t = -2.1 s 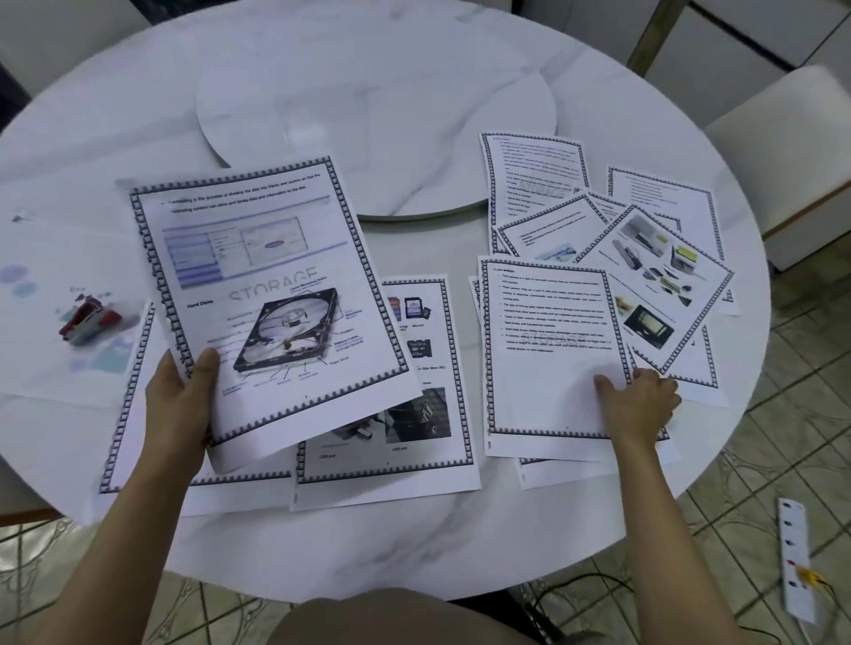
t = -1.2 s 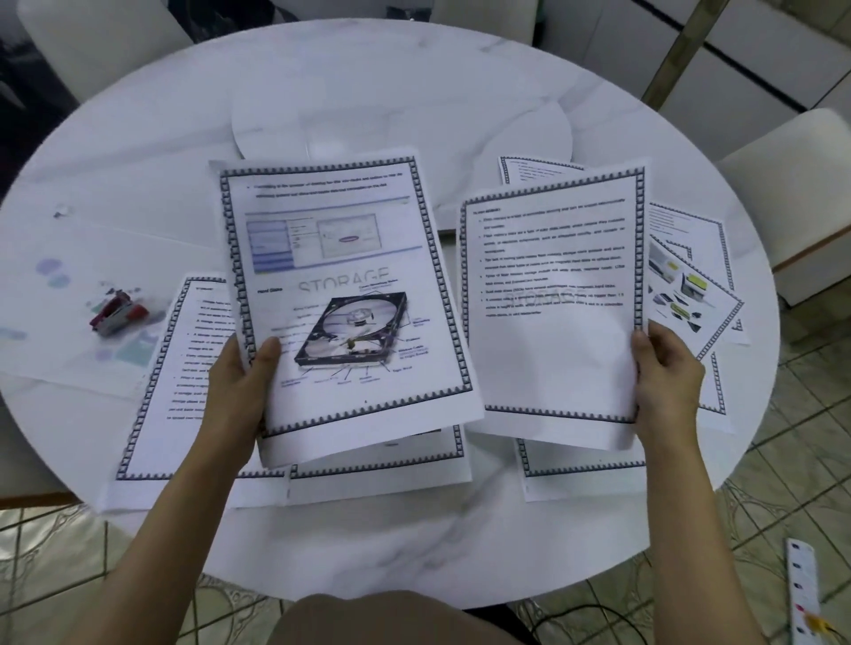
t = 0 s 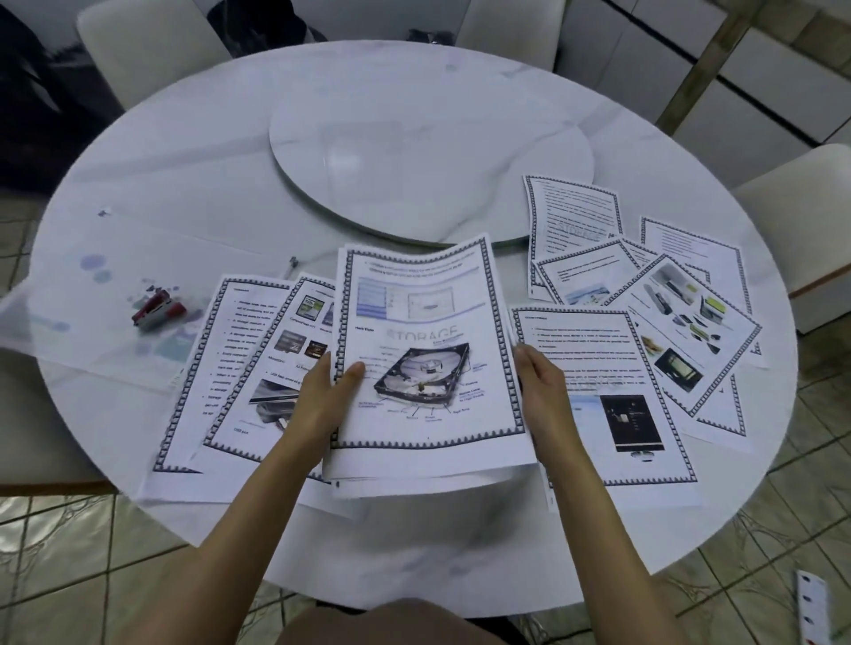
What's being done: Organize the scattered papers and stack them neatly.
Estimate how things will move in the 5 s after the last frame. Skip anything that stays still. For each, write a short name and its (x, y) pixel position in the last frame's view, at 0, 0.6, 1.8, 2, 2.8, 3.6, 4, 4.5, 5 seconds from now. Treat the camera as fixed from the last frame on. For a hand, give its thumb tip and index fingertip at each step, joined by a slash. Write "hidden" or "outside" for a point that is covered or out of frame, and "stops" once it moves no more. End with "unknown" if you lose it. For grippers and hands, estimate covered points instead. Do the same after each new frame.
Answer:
sheets with hard disk diagram: (425, 362) (281, 336) (230, 334) (233, 315) (390, 362) (470, 308) (473, 343) (468, 388) (465, 384)
sheet with memory card pictures: (286, 372) (286, 372) (194, 307) (216, 299) (357, 328) hidden hidden hidden hidden
sheet with black monitor picture: (605, 399) (605, 399) (605, 399) (605, 399) (605, 399) (605, 399) (605, 399) (591, 405) (587, 401)
left hand: (360, 359)/(359, 347) (219, 337)/(217, 315) (162, 332)/(166, 311) (159, 321)/(166, 300) (328, 355)/(337, 348) (405, 365)/(395, 345) (414, 366)/(415, 366) (409, 394)/(409, 388) (408, 392)/(415, 390)
right hand: (515, 347)/(492, 360) (435, 387)/(429, 381) (391, 354)/(388, 358) (422, 339)/(416, 352) (483, 334)/(457, 342) (530, 365)/(540, 348) (541, 369)/(538, 364) (640, 395)/(658, 393) (655, 422)/(685, 424)

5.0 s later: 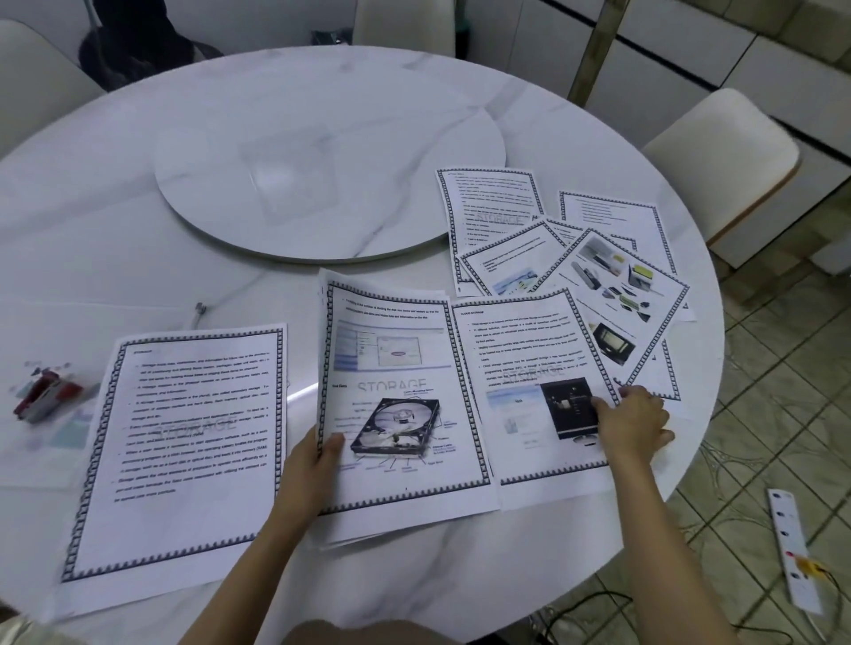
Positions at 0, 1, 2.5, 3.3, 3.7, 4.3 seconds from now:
sheets with hard disk diagram: (399, 406) (386, 398) (391, 352) (396, 335) (381, 425) (386, 422)
sheet with black monitor picture: (535, 388) (475, 357) hidden hidden hidden hidden
sheet of bulleted paragraphs: (189, 446) (189, 446) (189, 446) (189, 446) (189, 446) (214, 437)
left hand: (338, 429)/(347, 423) (333, 427)/(341, 417) (316, 368)/(319, 353) (309, 372)/(307, 365) (268, 440)/(256, 422) (47, 501)/(56, 488)
right hand: (597, 399)/(626, 395) (497, 394)/(484, 396) (476, 371)/(473, 350) (457, 372)/(450, 376) (439, 422)/(436, 427) (440, 422)/(439, 428)

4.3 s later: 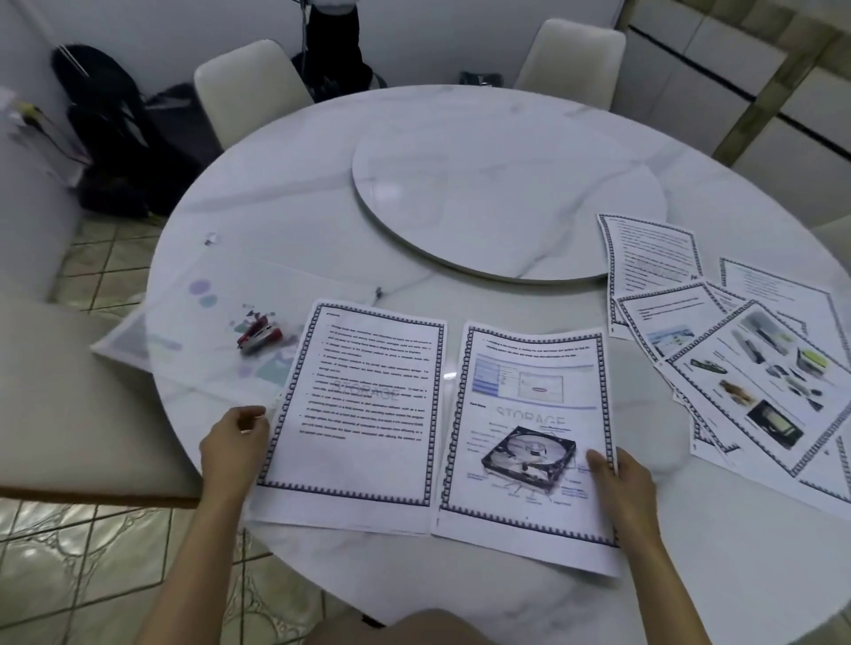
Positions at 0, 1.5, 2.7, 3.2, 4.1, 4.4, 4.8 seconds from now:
sheet of bulleted paragraphs: (362, 406) (521, 408) (537, 336) (529, 346) (429, 422) stops
left hand: (260, 418)/(261, 411) (442, 403)/(453, 393) (469, 362)/(465, 341) (461, 398)/(464, 382) (359, 430)/(347, 397) (400, 400)/(403, 381) (510, 394)/(513, 374)
right hand: (591, 450)/(587, 457) (598, 442)/(580, 452) (622, 397)/(619, 393) (587, 413)/(591, 390) (518, 447)/(512, 438) (580, 448)/(574, 436) (708, 436)/(703, 426)

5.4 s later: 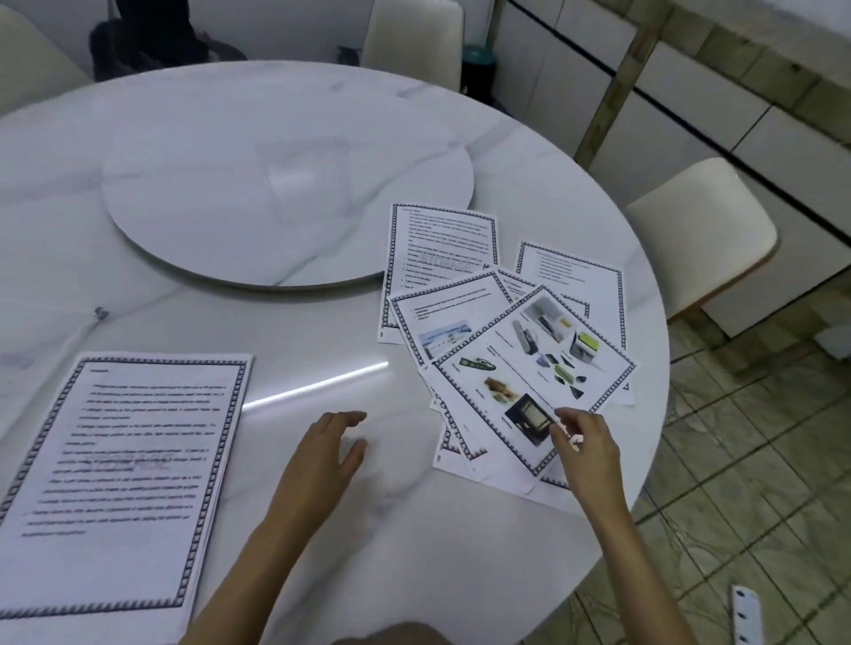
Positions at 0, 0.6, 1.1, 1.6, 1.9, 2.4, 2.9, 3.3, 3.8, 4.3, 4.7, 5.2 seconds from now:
sheet with smart card and microfilm pictures: (532, 376) (532, 376) (532, 376) (540, 382) (539, 383) (548, 363) (485, 405) (379, 475) (361, 493) (364, 490) (371, 482) (372, 485)
sheet with two server photos: (447, 319) (447, 319) (447, 319) (447, 319) (447, 319) (447, 319) (447, 319) (485, 377) stops
left hand: (362, 439)/(365, 410) (384, 419)/(388, 391) (468, 372)/(457, 344) (476, 376)/(449, 351) (472, 392)/(453, 376) (471, 379)/(458, 366) (448, 408)/(449, 393) (346, 495)/(337, 484) (316, 523)/(303, 511) (313, 516)/(306, 504) (313, 507)/(312, 495) (314, 510)/(314, 496)
right hand: (555, 427)/(556, 410) (573, 441)/(578, 424) (611, 406)/(615, 398) (617, 389)/(614, 384) (609, 377)/(602, 366) (616, 320)/(602, 334) (539, 337)/(528, 343) (537, 340)/(527, 334) (515, 363)/(539, 335) (517, 363)/(546, 334) stops

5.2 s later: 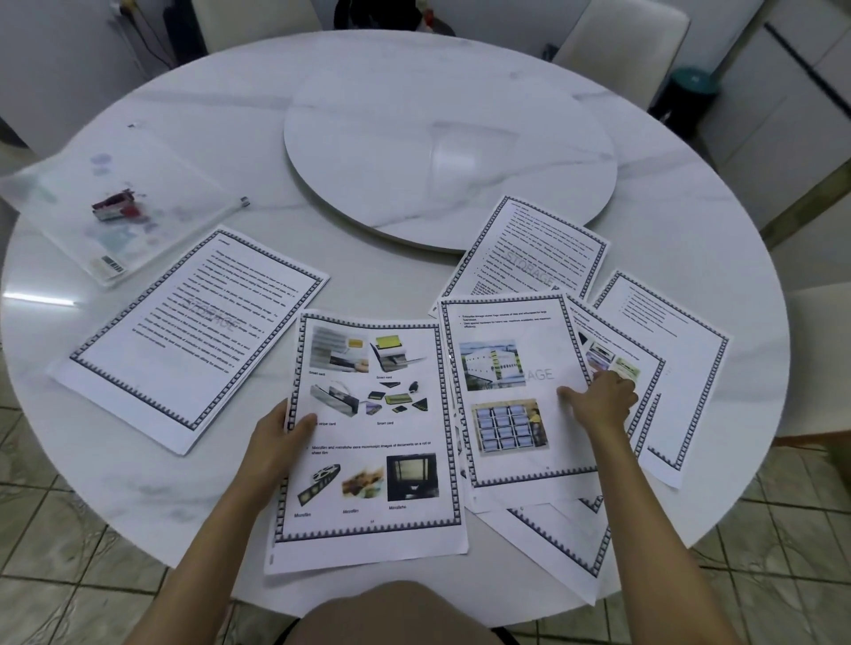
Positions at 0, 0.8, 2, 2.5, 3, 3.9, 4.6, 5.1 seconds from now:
sheet with smart card and microfilm pictures: (372, 428) (367, 425) (316, 554) (329, 547) (328, 544) (328, 537) stops
sheet with two server photos: (519, 392) (511, 398) (369, 416) (376, 412) (378, 408) (389, 410) (390, 411) (381, 405)
sheet with tape and colorful card pictures: (618, 356) (618, 356) (618, 356) (565, 398) (545, 406) (549, 406) (547, 406) (529, 378)
left hand: (311, 414)/(317, 404) (310, 408)/(316, 399) (303, 398)/(314, 392) (316, 397)/(320, 389) (311, 392)/(316, 390) (316, 384)/(325, 389) (319, 382)/(328, 386) (322, 388)/(330, 381)
right hand: (561, 390)/(605, 382) (577, 374)/(580, 362) (448, 396)/(450, 384) (600, 417)/(641, 415) (599, 414)/(621, 393) (583, 460)/(631, 456) (609, 443)/(633, 429) (601, 420)/(591, 410)

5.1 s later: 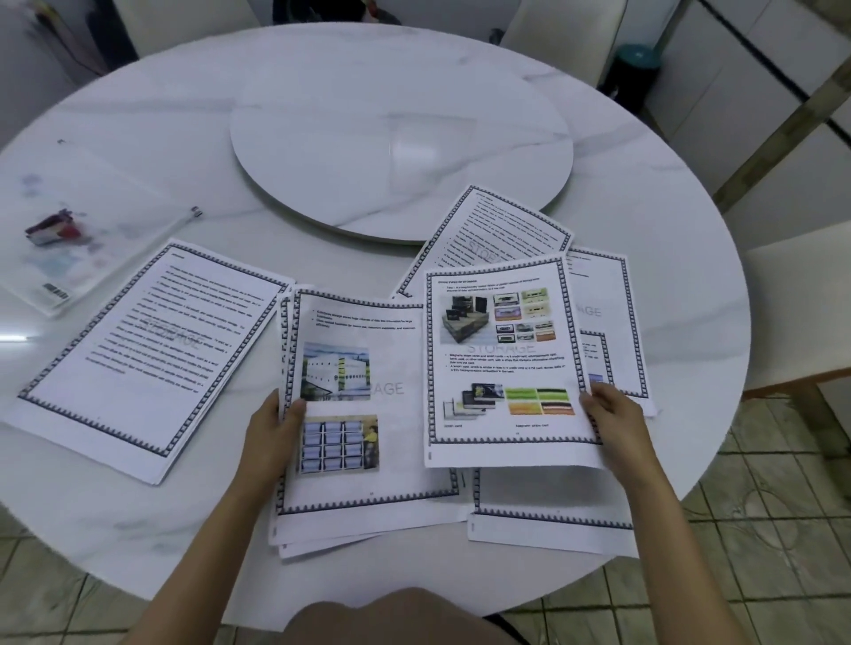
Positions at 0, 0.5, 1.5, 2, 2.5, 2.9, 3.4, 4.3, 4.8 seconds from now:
sheet with two server photos: (362, 406) (289, 402) hidden hidden hidden hidden hidden hidden hidden
sheet with tape and colorful card pictures: (509, 362) (383, 407) (408, 402) (418, 408) (418, 413) (341, 405) hidden hidden hidden
sheet with blue table: (548, 505) (548, 505) (564, 434) (595, 450) (621, 402) (449, 408) (353, 398) (309, 366) (323, 374)
sheet of dense text with short list: (485, 237) (485, 237) (485, 237) (485, 237) (485, 237) (485, 237) (485, 237) (485, 301) (508, 331)
mostly blank sheet with short list: (605, 313) (605, 313) (605, 313) (605, 313) (605, 313) (605, 313) (605, 313) (579, 330) (616, 336)
left hand: (300, 396)/(308, 388) (292, 387)/(308, 384) (336, 381)/(335, 369) (340, 387)/(341, 376) (337, 388)/(345, 382) (323, 389)/(336, 383) (296, 389)/(299, 378) (253, 369)/(255, 359) (262, 377)/(264, 367)
right hand: (582, 394)/(572, 386) (465, 414)/(458, 406) (632, 489)/(679, 485) (677, 505)/(677, 506) (706, 449)/(704, 443) (528, 431)/(522, 431) (469, 406)/(463, 403) (524, 420)/(520, 397) (545, 424)/(590, 414)

